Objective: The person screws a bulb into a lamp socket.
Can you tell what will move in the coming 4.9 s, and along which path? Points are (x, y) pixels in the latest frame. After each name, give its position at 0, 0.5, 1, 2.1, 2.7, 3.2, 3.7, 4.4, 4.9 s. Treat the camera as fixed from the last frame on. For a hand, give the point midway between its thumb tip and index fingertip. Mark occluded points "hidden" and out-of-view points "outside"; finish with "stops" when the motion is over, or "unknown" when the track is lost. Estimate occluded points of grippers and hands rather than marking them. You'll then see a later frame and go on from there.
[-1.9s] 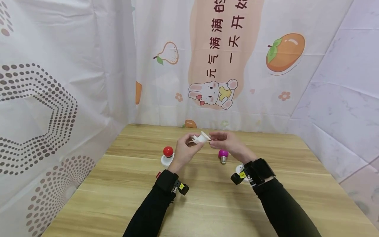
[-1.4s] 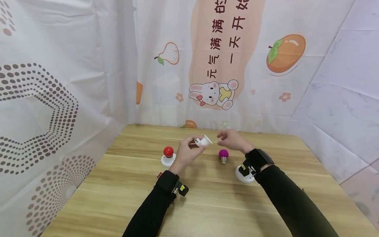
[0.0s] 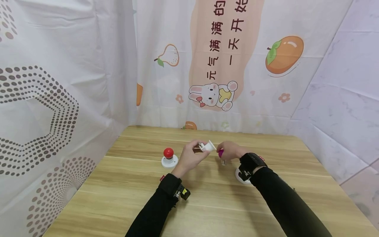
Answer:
purple light bulb: (222, 155) (222, 147) (225, 143) (225, 142) (221, 143) (219, 145) (220, 145) (220, 147) (221, 149)
right hand: (223, 156) (223, 146) (226, 143) (229, 142) (224, 145) stops

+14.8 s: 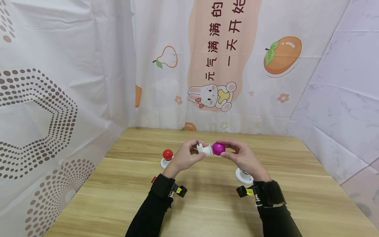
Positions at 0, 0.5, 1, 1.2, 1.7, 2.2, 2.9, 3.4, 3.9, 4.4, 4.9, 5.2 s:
purple light bulb: (219, 149) (219, 149) (219, 149) (218, 150) (217, 149) (217, 148) (218, 149) (218, 149) (219, 149) (218, 145) (215, 137) (215, 139)

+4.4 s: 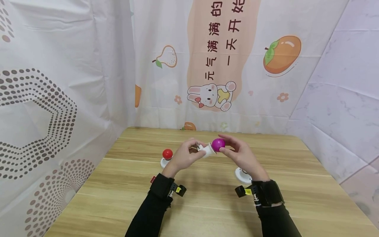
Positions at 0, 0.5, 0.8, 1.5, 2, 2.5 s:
white plug-in lamp socket: (206, 150) (208, 146) (209, 147) (210, 152) (209, 159) (210, 163)
purple light bulb: (218, 145) (215, 137) (214, 138) (212, 144) (211, 151) (212, 156)
left hand: (209, 150) (209, 147) (210, 149) (213, 153) (210, 162) (210, 166)
right hand: (222, 143) (216, 148) (216, 149) (215, 151) (215, 157) (218, 163)

